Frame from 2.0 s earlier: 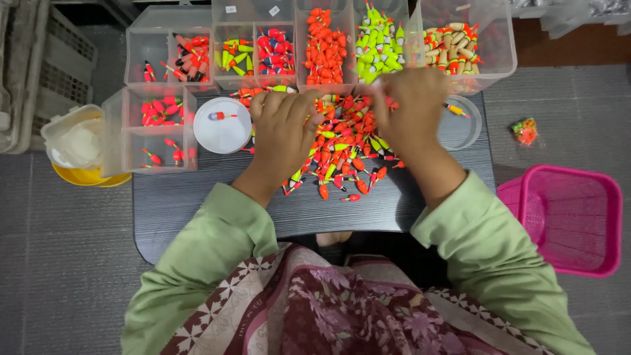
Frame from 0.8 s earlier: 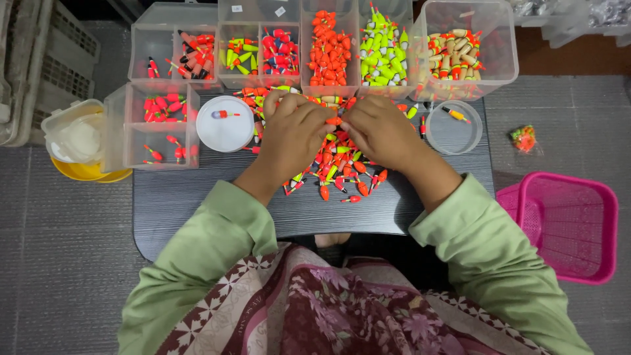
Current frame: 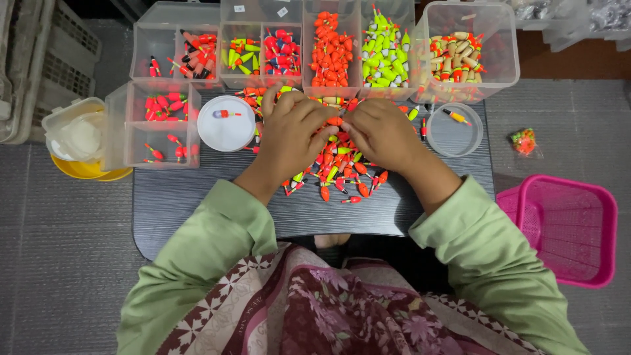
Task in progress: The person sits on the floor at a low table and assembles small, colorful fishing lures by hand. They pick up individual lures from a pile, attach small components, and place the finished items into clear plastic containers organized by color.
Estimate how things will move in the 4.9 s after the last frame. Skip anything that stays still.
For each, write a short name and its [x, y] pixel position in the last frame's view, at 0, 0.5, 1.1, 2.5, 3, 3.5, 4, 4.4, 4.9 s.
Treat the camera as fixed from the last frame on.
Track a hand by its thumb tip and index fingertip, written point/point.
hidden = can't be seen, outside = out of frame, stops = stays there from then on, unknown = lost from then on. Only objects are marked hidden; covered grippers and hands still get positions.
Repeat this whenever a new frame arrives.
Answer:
left hand: [339, 127]/[336, 112] [335, 121]/[332, 113] [338, 125]/[335, 113] [338, 124]/[336, 112] [343, 123]/[340, 110] [327, 99]/[324, 75] [330, 127]/[328, 118] [334, 125]/[333, 118] [336, 127]/[334, 118]

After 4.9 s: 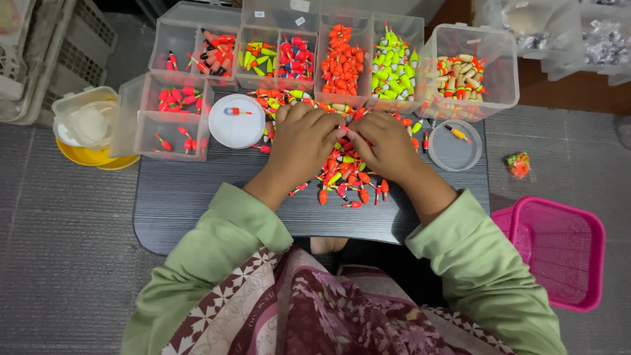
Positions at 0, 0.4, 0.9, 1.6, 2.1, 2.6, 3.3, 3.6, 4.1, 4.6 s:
red fishing float with black tip: [343, 129] [344, 130] [344, 130] [346, 129] [346, 130] [201, 13] [189, 52] stops
left hand: [344, 131]/[342, 123] [344, 131]/[343, 124] [341, 130]/[341, 125] [343, 130]/[343, 122] [341, 133]/[345, 124] [179, 25]/[183, 15] [293, 201]/[351, 184] [337, 250]/[387, 237] [377, 232]/[336, 176] [265, 191]/[266, 225]
right hand: [350, 135]/[348, 131] [351, 134]/[349, 130] [350, 133]/[348, 130] [352, 132]/[349, 128] [350, 135]/[349, 133] [347, 144]/[351, 126] [341, 212]/[337, 171] [342, 225]/[347, 211] [342, 213]/[414, 167] [414, 198]/[418, 204]

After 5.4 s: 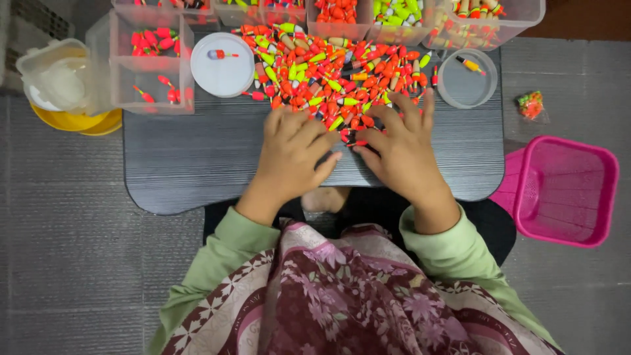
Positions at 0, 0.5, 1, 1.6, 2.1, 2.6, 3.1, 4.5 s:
red fishing float: [360, 143] [348, 146] [342, 140] [339, 138] [339, 140] [338, 141] [338, 140] [224, 82]
left hand: [343, 155]/[339, 136] [337, 150]/[339, 139] [337, 147]/[333, 137] [332, 142]/[330, 134] [331, 145]/[330, 136] [331, 144]/[331, 135] [330, 144]/[331, 136] [220, 100]/[213, 101]
right hand: [355, 146]/[363, 136] [343, 146]/[345, 138] [342, 142]/[340, 130] [340, 142]/[342, 129] [335, 147]/[339, 133] [334, 147]/[338, 133] [334, 149]/[338, 131] [339, 145]/[342, 131]

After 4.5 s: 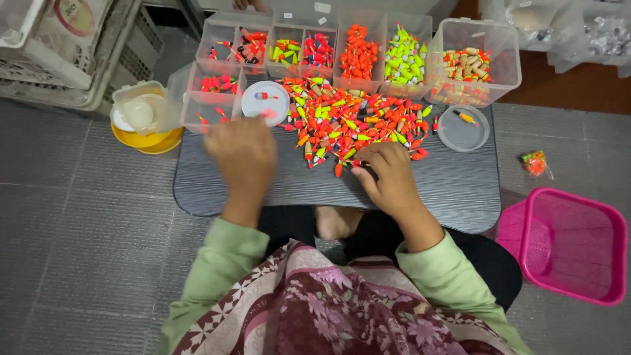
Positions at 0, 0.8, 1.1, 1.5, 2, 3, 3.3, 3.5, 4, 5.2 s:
red fishing float: [267, 114] [206, 113] stops
left hand: [263, 125]/[257, 125] [195, 157]/[167, 169] [199, 157]/[171, 171] [191, 168]/[183, 149] [221, 170]/[200, 175] [197, 152]/[171, 155] [201, 146]/[181, 151] [201, 150]/[175, 152] [358, 123]/[357, 109] [354, 107]/[357, 101]
right hand: [353, 169]/[356, 158] [613, 91]/[609, 96] [550, 112]/[547, 116] [514, 123]/[509, 124] [509, 130]/[507, 130] [339, 227]/[356, 224] [326, 256]/[336, 233] [314, 277]/[311, 271] [363, 142]/[362, 124] [362, 110]/[364, 111]

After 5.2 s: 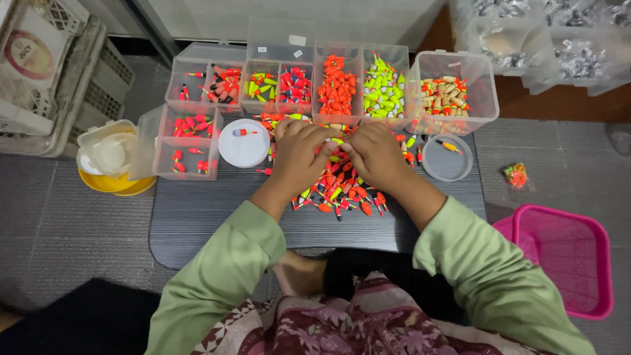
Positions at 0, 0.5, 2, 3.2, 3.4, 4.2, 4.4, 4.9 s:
red fishing float: hidden hidden hidden hidden [346, 155] [339, 142] stops
left hand: [336, 144]/[339, 137] [334, 140]/[334, 139] [338, 141]/[338, 132] [323, 132]/[325, 116] [320, 129]/[324, 117] [331, 142]/[330, 141] stops
right hand: [345, 146]/[347, 145] [346, 143]/[345, 144] [346, 140]/[344, 143] [385, 114]/[372, 106] [343, 165]/[343, 150] [341, 144]/[340, 136] stops

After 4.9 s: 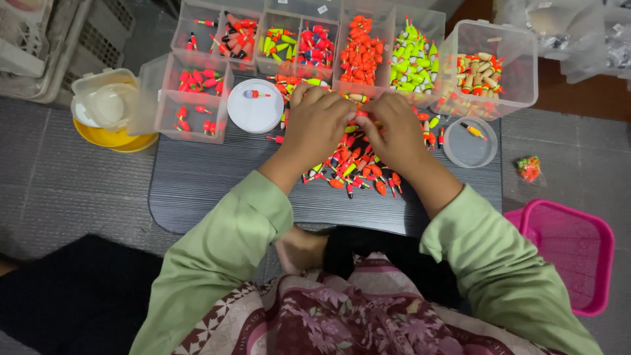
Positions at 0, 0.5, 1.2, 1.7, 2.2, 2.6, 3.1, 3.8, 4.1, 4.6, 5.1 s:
red fishing float: [360, 114] [361, 114] [360, 113] [359, 114] [359, 112] [358, 115] [300, 113] [202, 112] stops
left hand: [353, 114]/[353, 112] [354, 112]/[352, 110] [353, 112]/[351, 110] [353, 112]/[351, 111] [352, 110]/[349, 109] [351, 113]/[349, 110] [201, 118]/[158, 104] [281, 201]/[282, 211] [290, 203]/[285, 211] [297, 225]/[288, 226] [299, 238]/[288, 240]
right hand: [357, 118]/[362, 110] [358, 117]/[364, 110] [354, 119]/[363, 107] [358, 117]/[364, 112] [354, 119]/[359, 104] [355, 118]/[360, 110] [337, 159]/[337, 138] [343, 155]/[342, 143] stops

